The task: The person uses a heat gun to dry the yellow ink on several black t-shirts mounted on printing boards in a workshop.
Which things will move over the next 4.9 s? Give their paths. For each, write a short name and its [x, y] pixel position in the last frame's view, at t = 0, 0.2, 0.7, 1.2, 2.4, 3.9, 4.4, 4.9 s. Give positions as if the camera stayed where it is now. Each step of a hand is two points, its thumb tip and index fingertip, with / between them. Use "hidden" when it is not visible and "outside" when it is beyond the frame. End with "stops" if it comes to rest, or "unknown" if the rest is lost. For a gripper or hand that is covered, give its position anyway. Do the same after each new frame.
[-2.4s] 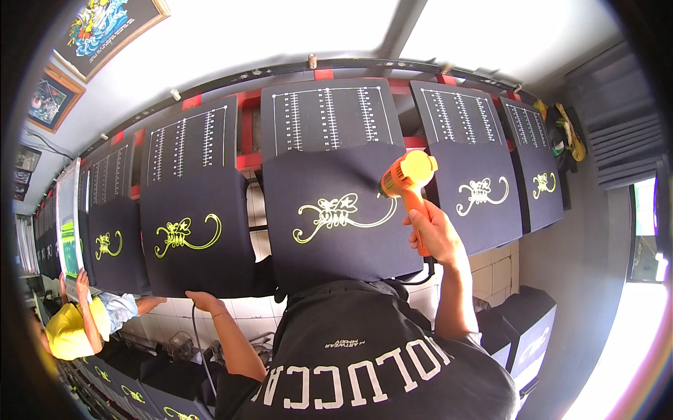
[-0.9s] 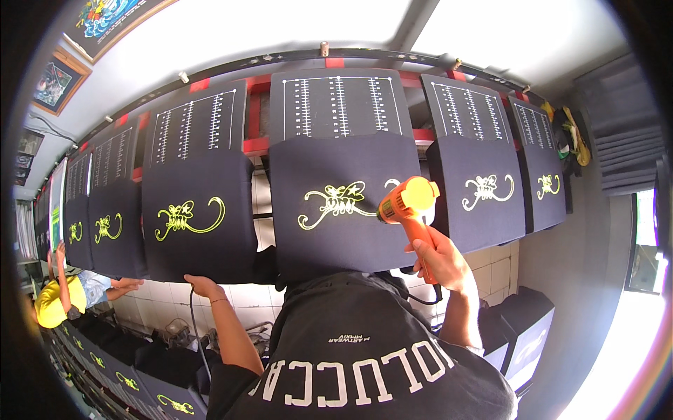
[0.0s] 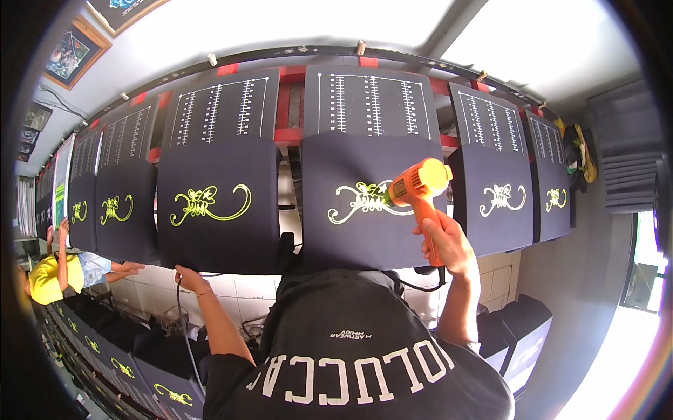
orange heat gun: [420, 189] [417, 183] [411, 174] [389, 172] [377, 180] [398, 197] [375, 192] [373, 207]
left hand: [175, 263]/[180, 265] [173, 257]/[183, 258] [174, 258]/[187, 256] [174, 259]/[185, 257] [176, 259]/[189, 261] [187, 259]/[203, 260] [188, 258]/[202, 256] [174, 257]/[166, 265]
right hand: [426, 218]/[418, 219] [423, 213]/[416, 213] [414, 208]/[409, 210] [396, 207]/[391, 204] [390, 215]/[384, 207] [409, 231]/[403, 224] [387, 227]/[380, 221] [382, 243]/[377, 236]

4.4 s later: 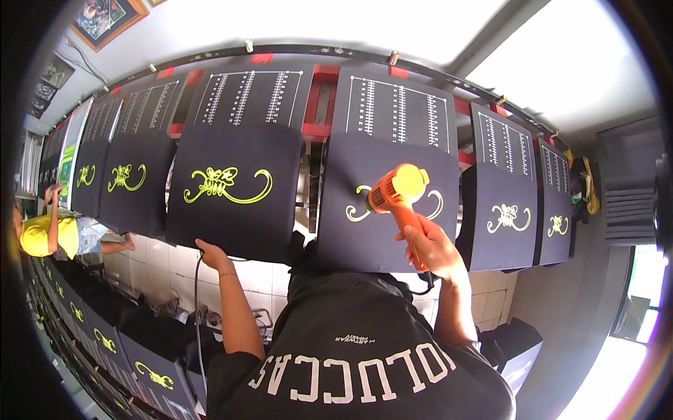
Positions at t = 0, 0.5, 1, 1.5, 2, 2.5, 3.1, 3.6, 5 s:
orange heat gun: [400, 193] [395, 207] [376, 210] [376, 201] [340, 205] [255, 156] [255, 159] [263, 162] [245, 193]
left hand: [195, 237]/[209, 239] [180, 235]/[171, 241] [183, 233]/[175, 243] [184, 233]/[176, 241] [157, 240]/[155, 242] [127, 222]/[133, 230] [126, 219]/[138, 221] stops
right hand: [408, 228]/[400, 222] [401, 242]/[395, 236] [381, 247]/[377, 240] [381, 238]/[376, 231] [346, 242]/[341, 237] [247, 188]/[254, 191] [245, 190]/[253, 191] [254, 194]/[263, 192] [238, 227]/[245, 226]

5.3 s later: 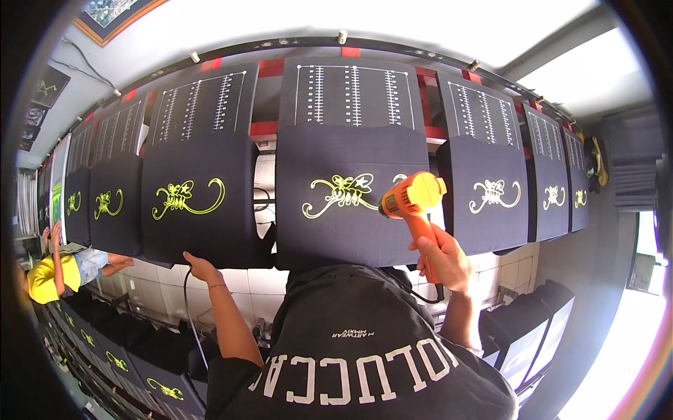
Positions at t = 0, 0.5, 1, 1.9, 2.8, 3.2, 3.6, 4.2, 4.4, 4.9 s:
orange heat gun: [414, 202] [390, 194] [386, 177] [392, 163] [359, 167] [352, 168] [327, 166] [354, 173] [355, 181] [380, 185]
left hand: [183, 251]/[198, 250] [185, 251]/[199, 252] [176, 252]/[189, 253] [172, 253]/[184, 245] stops
right hand: [422, 238]/[415, 229] [402, 230]/[394, 221] [393, 214]/[387, 210] [397, 198]/[392, 197] [369, 200]/[365, 196] [363, 201]/[358, 196] [342, 203]/[338, 198] [365, 209]/[361, 203] [366, 216]/[361, 210] [388, 222]/[383, 216]

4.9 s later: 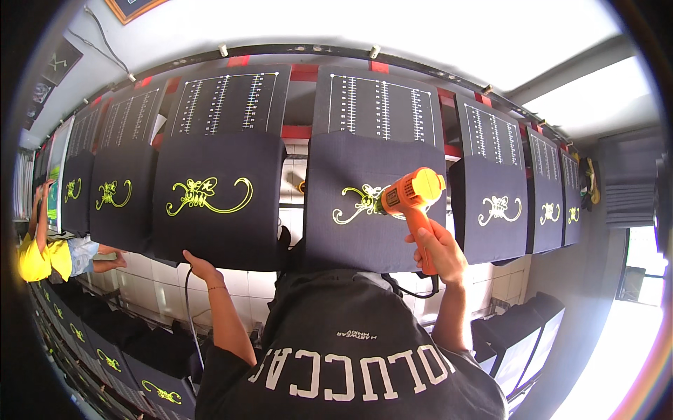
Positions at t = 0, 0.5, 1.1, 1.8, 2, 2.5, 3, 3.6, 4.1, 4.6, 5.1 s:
orange heat gun: [413, 196] [417, 206] [399, 200] [384, 202] [379, 210] [364, 214] [358, 203] [248, 184] [230, 169] [227, 171] [238, 171]
left hand: [183, 250]/[196, 245] [183, 249]/[196, 247] [183, 249]/[196, 248] [187, 246]/[201, 246] [187, 244]/[201, 246] [187, 243]/[201, 246] [186, 246]/[199, 247] [128, 258]/[139, 256] [124, 236]/[136, 231] stops
right hand: [421, 230]/[413, 225] [423, 240]/[417, 229] [406, 235]/[398, 228] [390, 235]/[386, 227] [387, 246]/[381, 237] [373, 253]/[368, 242] [367, 240]/[362, 229] [253, 219]/[255, 216] [226, 202]/[233, 197] [221, 202]/[229, 200] [231, 202]/[238, 203]

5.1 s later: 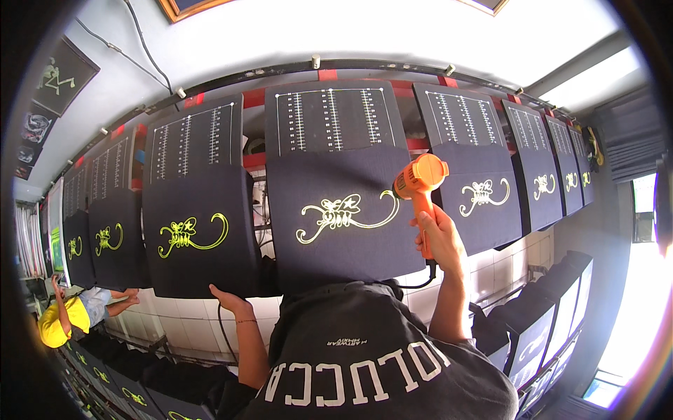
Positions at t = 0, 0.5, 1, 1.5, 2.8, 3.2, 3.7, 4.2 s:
orange heat gun: [420, 184] [423, 196] [425, 205] [408, 214] [380, 196] [377, 188] [365, 190] [354, 189]
left hand: [211, 284]/[218, 272] [209, 284]/[217, 273] [208, 284]/[217, 274] [206, 284]/[214, 278] [198, 285]/[207, 281] stops
right hand: [424, 212]/[417, 213] [430, 225]/[422, 222] [433, 237]/[424, 233] [420, 245]/[411, 240] [390, 229]/[384, 224] [389, 220]/[383, 218] [380, 220]/[374, 217] [368, 222]/[361, 216]

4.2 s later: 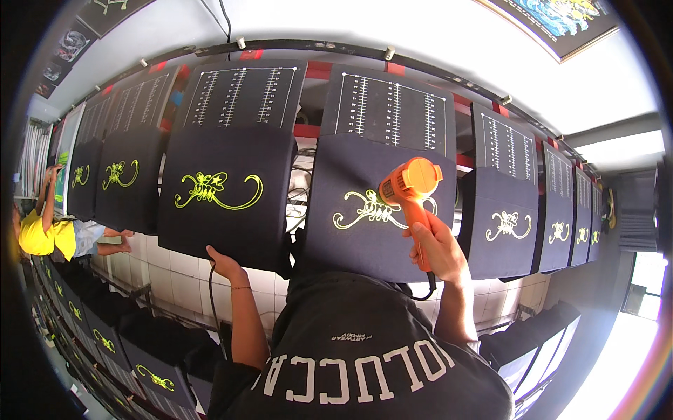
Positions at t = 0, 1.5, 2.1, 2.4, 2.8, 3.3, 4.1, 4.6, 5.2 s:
orange heat gun: [411, 187] [405, 192] [416, 209] [423, 217] [405, 212] [388, 205] [367, 223] [358, 211] [367, 216]
left hand: [207, 246]/[216, 243] [207, 245]/[216, 241] [200, 246]/[207, 244] [189, 242]/[200, 239] [190, 240]/[202, 231] [191, 240]/[202, 231] [192, 240]/[203, 232] [193, 238]/[205, 232] [178, 252]/[191, 254]
right hand: [418, 223]/[409, 215] [413, 229]/[406, 218] [423, 244]/[416, 234] [424, 251]/[418, 241] [409, 249]/[403, 237] [392, 243]/[389, 231] [376, 263]/[372, 249] [368, 251]/[362, 239] [376, 255]/[370, 242]

